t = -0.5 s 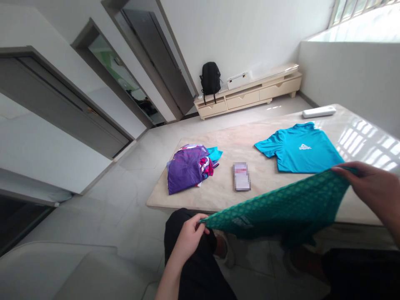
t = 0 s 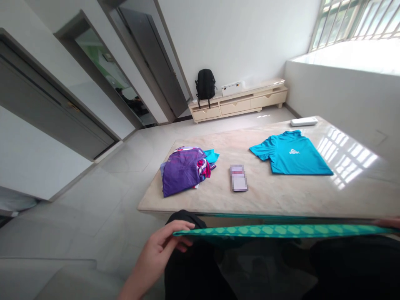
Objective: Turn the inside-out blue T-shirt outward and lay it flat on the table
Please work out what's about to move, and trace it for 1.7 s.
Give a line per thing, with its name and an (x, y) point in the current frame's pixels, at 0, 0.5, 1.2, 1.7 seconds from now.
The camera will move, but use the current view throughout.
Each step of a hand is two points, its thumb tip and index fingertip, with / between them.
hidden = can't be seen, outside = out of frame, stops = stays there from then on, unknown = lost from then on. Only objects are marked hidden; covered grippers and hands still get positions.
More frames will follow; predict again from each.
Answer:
green patterned T-shirt: (281, 233) outside outside (274, 298)
left hand: (182, 233)/(191, 231) (221, 252)/(221, 250) (277, 281)/(275, 270) (271, 272)/(280, 268)

